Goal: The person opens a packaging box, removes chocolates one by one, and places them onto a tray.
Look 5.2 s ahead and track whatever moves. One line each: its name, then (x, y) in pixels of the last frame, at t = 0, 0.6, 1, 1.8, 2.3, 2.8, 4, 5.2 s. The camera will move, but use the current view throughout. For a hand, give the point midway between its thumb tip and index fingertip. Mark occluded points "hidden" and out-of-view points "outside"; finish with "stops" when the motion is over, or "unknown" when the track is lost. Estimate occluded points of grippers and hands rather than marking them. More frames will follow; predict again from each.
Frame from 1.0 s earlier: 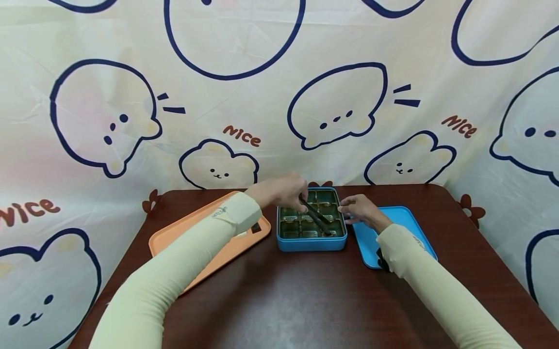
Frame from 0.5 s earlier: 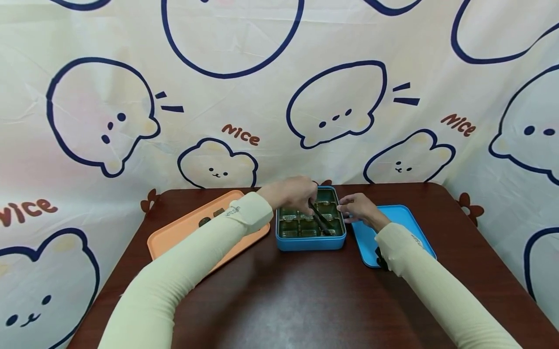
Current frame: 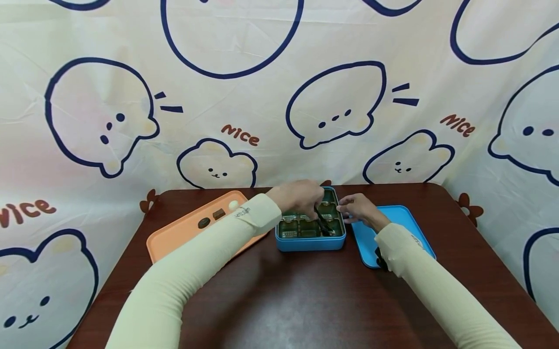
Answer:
dark metal tongs: (321, 222) (322, 222) (321, 222) (322, 214) (310, 204) (290, 202) (241, 204) (212, 223)
brown rectangular chocolate: hidden hidden hidden (332, 225) (324, 217) (303, 211) (254, 214) (226, 235)
left hand: (307, 214) (307, 215) (306, 217) (303, 207) (291, 200) (269, 197) (220, 200) (189, 220)

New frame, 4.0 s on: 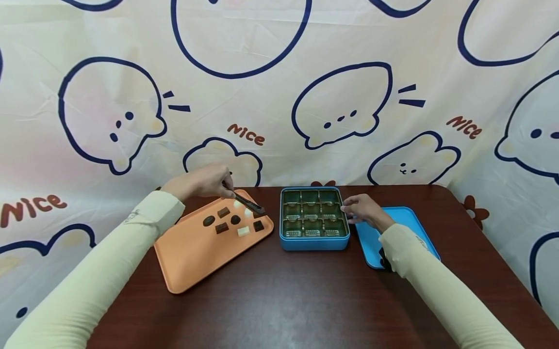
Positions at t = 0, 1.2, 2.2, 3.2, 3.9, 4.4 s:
dark metal tongs: (246, 203) (218, 221) (215, 231) (248, 215) (284, 251) (287, 262)
brown rectangular chocolate: (259, 212) (231, 233) (227, 241) stops
left hand: (226, 199) (195, 217) (193, 225) (232, 216) (268, 248) (273, 258)

